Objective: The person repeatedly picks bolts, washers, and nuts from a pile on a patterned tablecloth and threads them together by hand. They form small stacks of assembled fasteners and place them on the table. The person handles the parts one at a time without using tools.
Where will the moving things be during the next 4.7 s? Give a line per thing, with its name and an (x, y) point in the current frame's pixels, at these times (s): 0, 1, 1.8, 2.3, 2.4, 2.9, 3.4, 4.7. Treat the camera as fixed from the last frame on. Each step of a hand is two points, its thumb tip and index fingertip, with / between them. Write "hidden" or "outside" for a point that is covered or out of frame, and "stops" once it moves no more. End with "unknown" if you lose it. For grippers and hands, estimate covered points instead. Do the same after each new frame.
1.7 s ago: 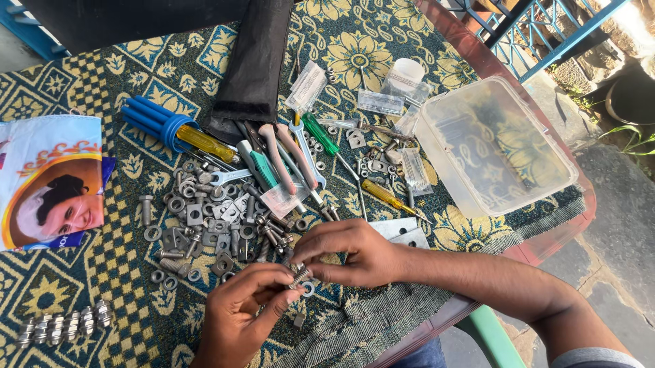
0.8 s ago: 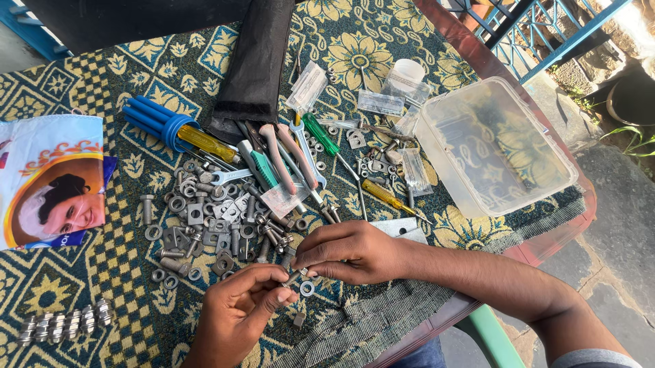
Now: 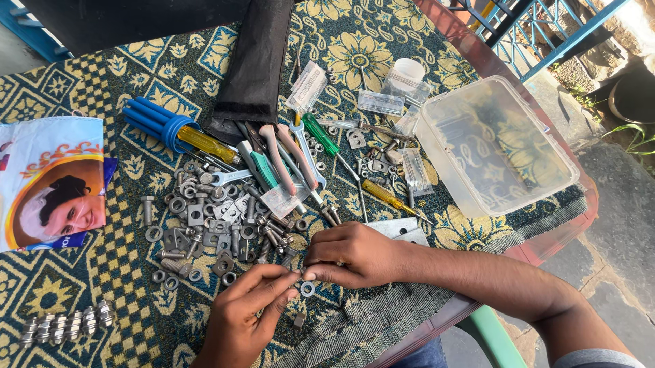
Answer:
left hand: (292, 293)/(297, 273) (288, 288)/(291, 274) (284, 286)/(288, 272) (288, 287)/(287, 271) (285, 285)/(283, 271) (277, 280)/(285, 273) (289, 292)/(290, 274) (292, 295)/(293, 277)
right hand: (310, 279)/(310, 267) (312, 280)/(299, 267) (311, 281)/(294, 264) (307, 284)/(301, 268) stops

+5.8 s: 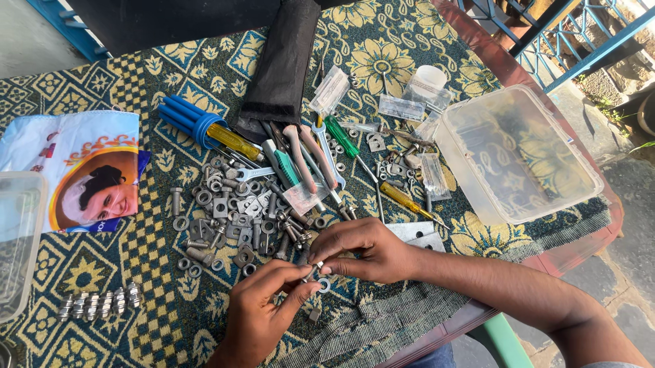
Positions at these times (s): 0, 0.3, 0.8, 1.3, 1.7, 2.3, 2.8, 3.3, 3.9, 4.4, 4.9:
small steel bolt: (310, 273) (311, 273) (314, 276) (292, 270) (288, 260) (296, 264) (307, 269) (311, 273) stops
steel hex nut: (319, 265) (317, 267) (320, 271) (330, 218) (337, 209) (348, 196) (356, 186) stops
steel hex nut: hidden hidden hidden hidden hidden (336, 193) (320, 261) (317, 266) (319, 255) (319, 263) (319, 265)
left hand: (313, 287)/(308, 268) (309, 285)/(307, 274) (312, 291)/(316, 275) (298, 272)/(294, 260) (287, 269)/(287, 252) (296, 272)/(293, 260) (306, 282)/(300, 268) (308, 288)/(303, 277) stops
right hand: (325, 273)/(313, 261) (327, 274)/(313, 264) (324, 265)/(324, 273) (332, 230)/(329, 214) (354, 177)/(351, 163) (347, 197)/(340, 189) (327, 269)/(316, 255) (327, 275)/(317, 262) (328, 257)/(315, 255) (326, 270)/(312, 260) (327, 271)/(316, 260)

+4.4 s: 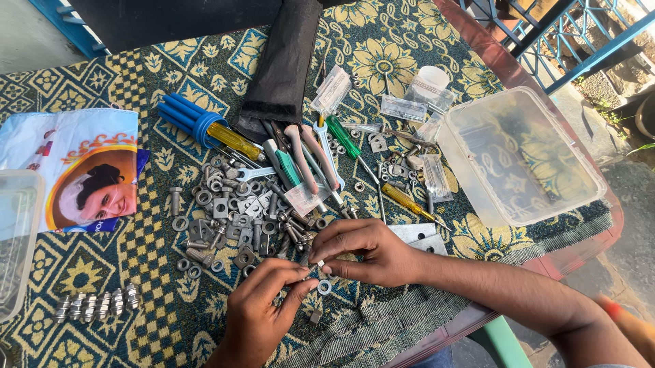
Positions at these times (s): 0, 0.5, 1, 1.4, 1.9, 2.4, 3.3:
left hand: (313, 283)/(302, 274) (312, 286)/(304, 278) (309, 289)/(306, 279) (307, 295)/(314, 280) (309, 284)/(298, 273) (310, 284)/(299, 280) (313, 285)/(305, 271)
right hand: (327, 271)/(314, 261) (328, 273)/(317, 262) (326, 273)/(316, 262) (324, 266)/(343, 273) (331, 256)/(326, 234) (329, 263)/(330, 244) (330, 278)/(323, 269)

